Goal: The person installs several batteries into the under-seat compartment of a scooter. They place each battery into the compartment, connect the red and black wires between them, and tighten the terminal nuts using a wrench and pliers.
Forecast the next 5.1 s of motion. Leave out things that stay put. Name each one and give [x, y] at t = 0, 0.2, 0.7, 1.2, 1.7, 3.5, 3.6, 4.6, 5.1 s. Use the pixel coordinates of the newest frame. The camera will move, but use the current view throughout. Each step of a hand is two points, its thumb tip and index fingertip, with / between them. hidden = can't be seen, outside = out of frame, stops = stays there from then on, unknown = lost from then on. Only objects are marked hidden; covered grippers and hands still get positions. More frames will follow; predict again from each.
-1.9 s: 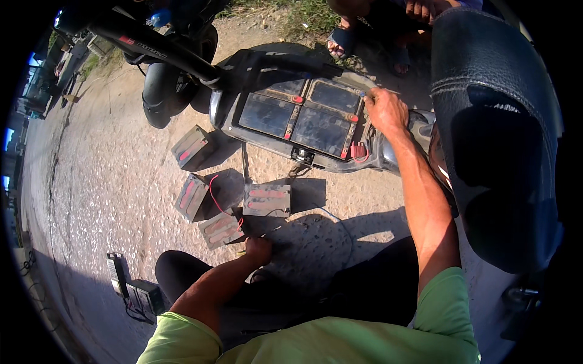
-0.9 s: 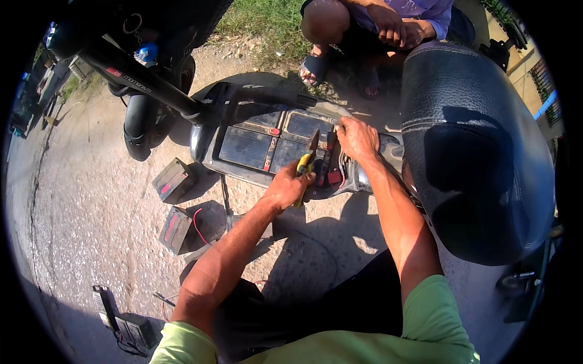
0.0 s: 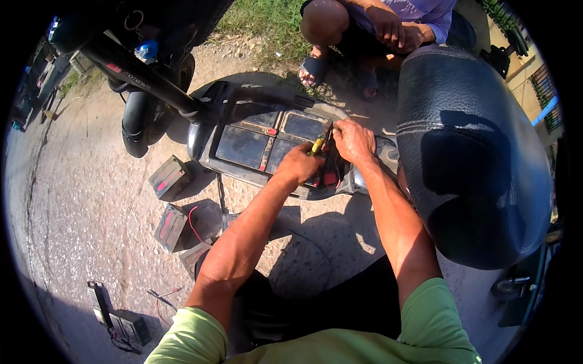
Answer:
left hand: [320, 160]/[312, 147] [320, 160]/[313, 146] [323, 162]/[315, 150] [324, 163]/[316, 150] [328, 161]/[316, 158] [323, 154]/[329, 157] [322, 153]/[328, 156] [310, 158]/[307, 149] [321, 164]/[319, 162]

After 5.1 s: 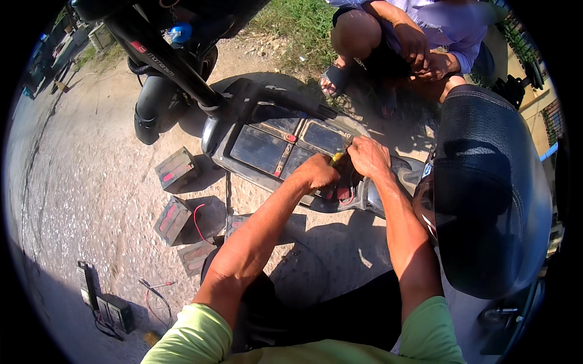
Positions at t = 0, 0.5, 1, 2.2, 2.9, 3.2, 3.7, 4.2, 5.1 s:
yellow-handled pliers: [338, 157] [336, 153] [338, 160] [326, 154] [339, 157] [341, 156] [333, 162] [341, 157] [335, 164]
left hand: [336, 177]/[334, 175] [320, 167]/[321, 162] [341, 177]/[338, 176] [329, 170]/[325, 170] [334, 176]/[328, 173] [344, 176]/[331, 173] [341, 165]/[342, 173] [342, 175]/[333, 175] [338, 165]/[347, 168]

